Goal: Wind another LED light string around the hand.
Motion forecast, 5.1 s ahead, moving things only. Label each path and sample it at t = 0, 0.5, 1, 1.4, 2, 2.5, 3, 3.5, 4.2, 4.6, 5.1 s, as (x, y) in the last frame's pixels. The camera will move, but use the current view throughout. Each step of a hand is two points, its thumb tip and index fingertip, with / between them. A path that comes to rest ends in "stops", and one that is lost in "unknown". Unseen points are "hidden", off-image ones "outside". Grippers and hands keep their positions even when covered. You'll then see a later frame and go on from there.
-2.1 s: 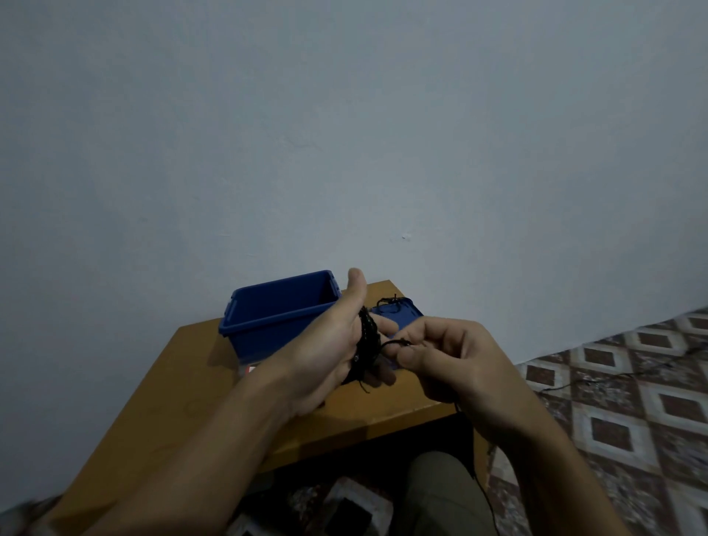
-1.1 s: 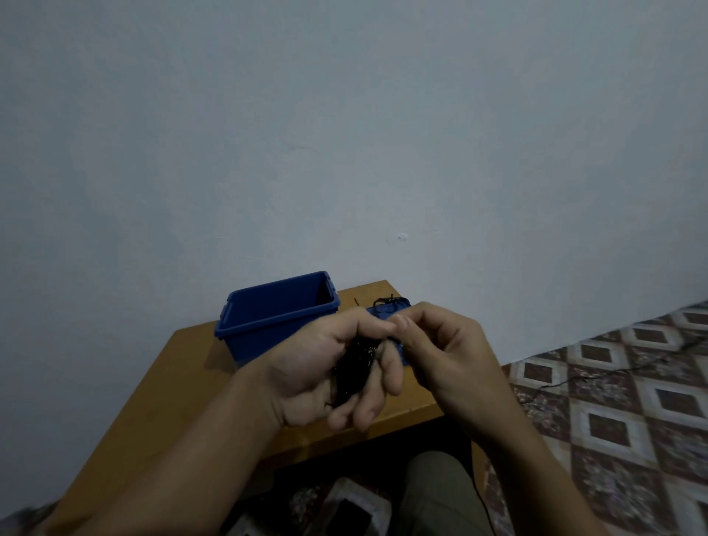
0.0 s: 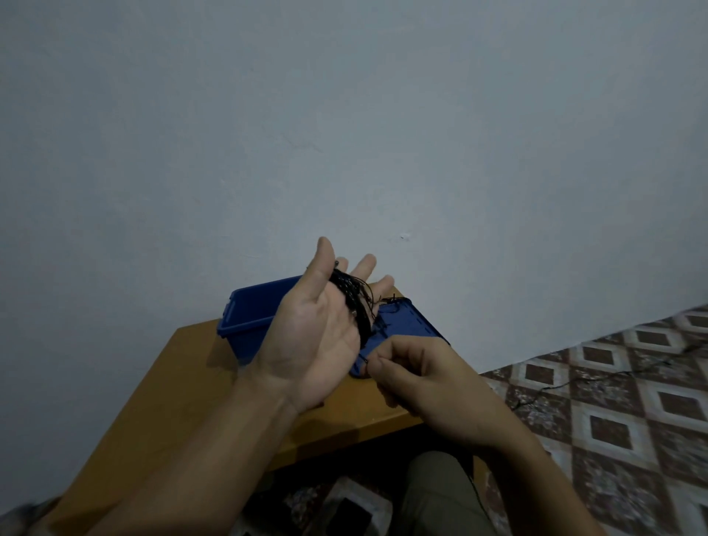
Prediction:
black LED light string: (356, 301) (348, 305) (359, 324) (373, 355) (371, 355) (363, 324) (367, 312) (359, 294) (349, 304) (347, 313) (368, 342)
left hand: (323, 239)/(344, 255) (337, 253)/(379, 270) (346, 258)/(370, 290) (381, 285)/(423, 384) (388, 293)/(401, 389) (366, 280)/(416, 335) (344, 244)/(423, 289) (319, 228)/(386, 256) (320, 240)/(341, 258) (327, 250)/(349, 275) (367, 270)/(425, 339)
right hand: (370, 357)/(372, 382) (375, 348)/(402, 381) (394, 333)/(421, 363) (407, 325)/(411, 350) (400, 319)/(393, 345) (391, 332)/(379, 334) (374, 351)/(364, 367) (367, 364)/(366, 365) (383, 341)/(411, 376) (400, 328)/(407, 350) (402, 326)/(396, 339)

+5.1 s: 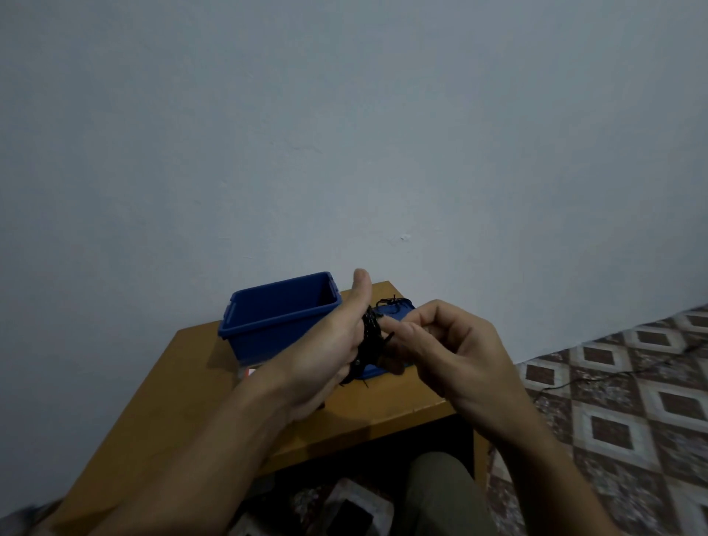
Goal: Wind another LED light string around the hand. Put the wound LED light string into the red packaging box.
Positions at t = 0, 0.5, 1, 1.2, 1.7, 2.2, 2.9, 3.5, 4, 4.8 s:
black LED light string: (368, 343) (367, 363) (353, 333) (350, 334) (347, 335) (321, 376) (269, 425) (239, 401) (247, 384) (260, 346)
left hand: (367, 272)/(425, 340) (387, 283)/(380, 399) (350, 271)/(354, 365) (345, 274)/(351, 367) (345, 274)/(350, 367) (341, 309)/(343, 410) (310, 374)/(337, 411) (268, 363)/(276, 429) (258, 342)/(240, 390) (261, 346)/(267, 343)
right hand: (403, 326)/(396, 340) (405, 327)/(393, 328) (385, 327)/(372, 331) (384, 331)/(371, 329) (388, 351)/(367, 326) (351, 377)/(335, 357) (295, 429)/(285, 421) (261, 405)/(251, 408) (268, 386)/(262, 390) (282, 339)/(275, 341)

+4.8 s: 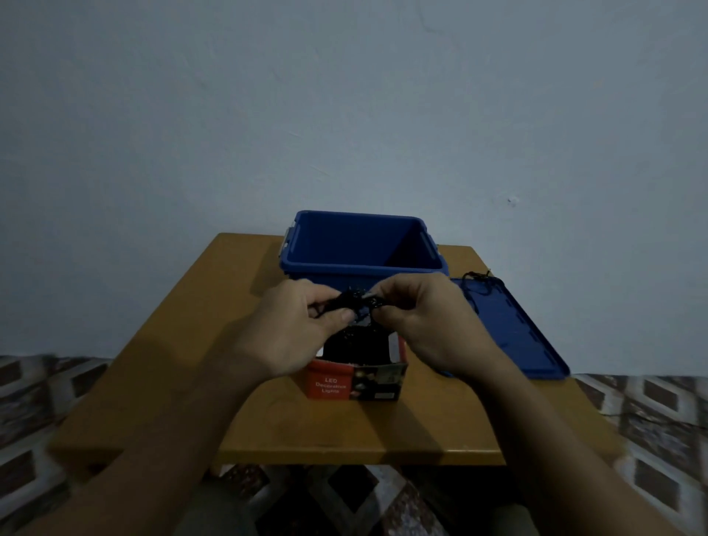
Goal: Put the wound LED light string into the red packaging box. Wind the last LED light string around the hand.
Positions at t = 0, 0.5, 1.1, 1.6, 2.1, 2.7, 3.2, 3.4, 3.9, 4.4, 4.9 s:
black LED light string: (352, 312) (347, 340) (339, 344) (338, 345) (343, 353) hidden hidden hidden hidden hidden hidden
black LED light string: (473, 283) (473, 283) (473, 283) (473, 283) (473, 283) (473, 283) (484, 281) (498, 279) (539, 291) (560, 349) (583, 380)
left hand: (349, 308)/(356, 306) (341, 335)/(327, 324) (328, 335)/(332, 334) (329, 342)/(337, 338) (311, 308)/(320, 296) (471, 302)/(471, 306) (461, 321)/(462, 305) (477, 308)/(478, 296) (538, 297)/(539, 311) (555, 377)/(617, 399) (574, 418)/(629, 439)
right hand: (378, 307)/(368, 308) (366, 330)/(351, 329) (348, 338)/(348, 337) (345, 341)/(348, 344) (424, 314)/(418, 318) (496, 296)/(502, 311) (481, 302)/(498, 306) (503, 290)/(503, 290) (590, 296)/(581, 286) (656, 376)/(661, 388) (693, 419)/(669, 446)

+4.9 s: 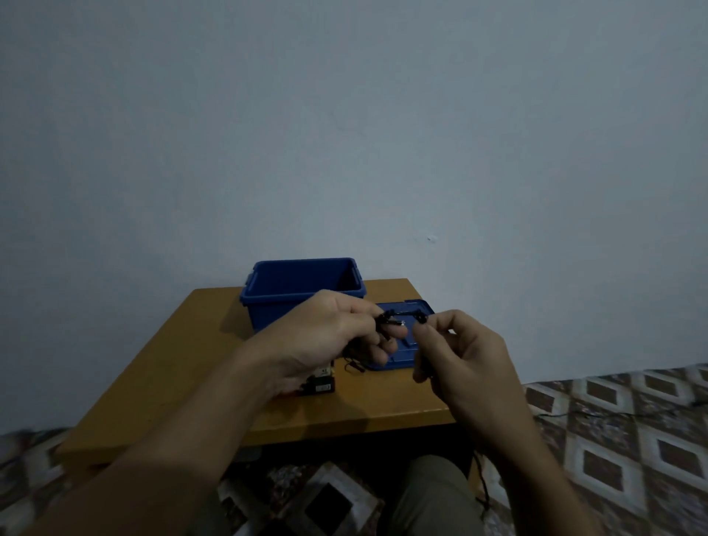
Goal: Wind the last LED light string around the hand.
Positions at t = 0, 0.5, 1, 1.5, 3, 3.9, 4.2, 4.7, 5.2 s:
black LED light string: (386, 319) (386, 336) (401, 345) (393, 351) (353, 301) (382, 351) (392, 356) (406, 322) (387, 342)
left hand: (373, 334)/(400, 340) (392, 336)/(397, 359) (415, 346)/(388, 390) (429, 338)/(411, 398) (363, 294)/(383, 271) (408, 295)/(410, 389) (422, 296)/(410, 403) (416, 359)/(403, 363) (407, 280)/(441, 334)
right hand: (420, 323)/(417, 340) (439, 317)/(420, 337) (453, 312)/(436, 325) (439, 318)/(424, 328) (392, 368)/(395, 383) (431, 332)/(419, 331) (429, 329)/(419, 320) (417, 336)/(399, 342) (412, 342)/(395, 352)

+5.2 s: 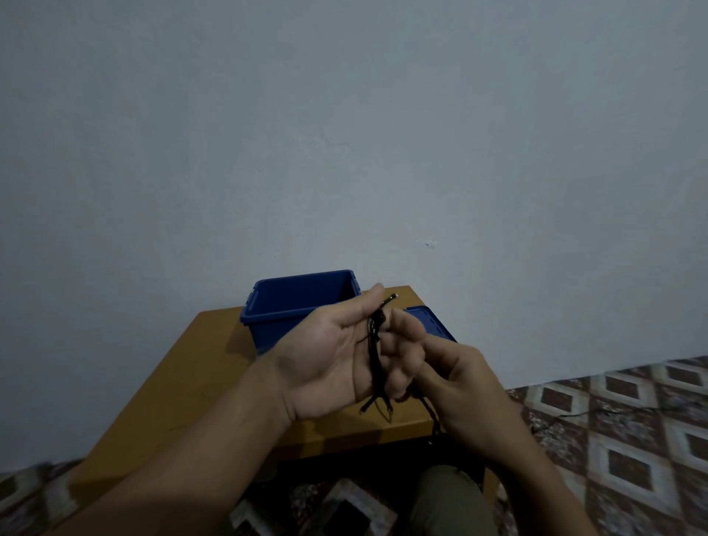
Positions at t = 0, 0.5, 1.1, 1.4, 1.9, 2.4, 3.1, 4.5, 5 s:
black LED light string: (375, 354) (364, 316) (351, 322) (350, 339) (384, 359) (400, 338) (375, 329) (363, 304) (369, 335)
left hand: (388, 291)/(423, 342) (361, 255)/(402, 275) (354, 269)/(379, 283) (363, 281)/(382, 304) (403, 307)/(408, 378) (407, 367)/(402, 393) (377, 271)/(446, 327) (338, 240)/(369, 265) (360, 261)/(373, 288)
right hand: (401, 351)/(385, 362) (382, 384)/(381, 404) (390, 368)/(418, 395) (399, 370)/(422, 385) (413, 346)/(408, 357) (416, 342)/(408, 338) (395, 358)/(381, 362) (389, 368)/(416, 401) (422, 349)/(440, 380)

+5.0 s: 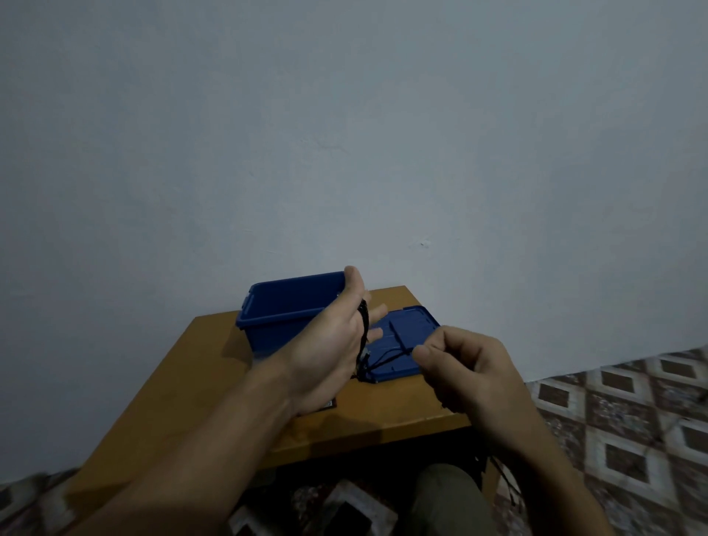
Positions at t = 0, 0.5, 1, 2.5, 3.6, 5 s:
black LED light string: (364, 337) (374, 370) (388, 357) (363, 296) (363, 326) (353, 394)
left hand: (353, 263)/(367, 290) (385, 291)/(419, 395) (411, 308)/(364, 374) (335, 234)/(400, 253) (345, 250)/(380, 271) (408, 380)/(362, 412)
right hand: (416, 349)/(435, 380) (411, 344)/(401, 356) (418, 339)/(404, 336) (391, 366)/(378, 376) (392, 373)/(430, 394) (399, 359)/(397, 368)

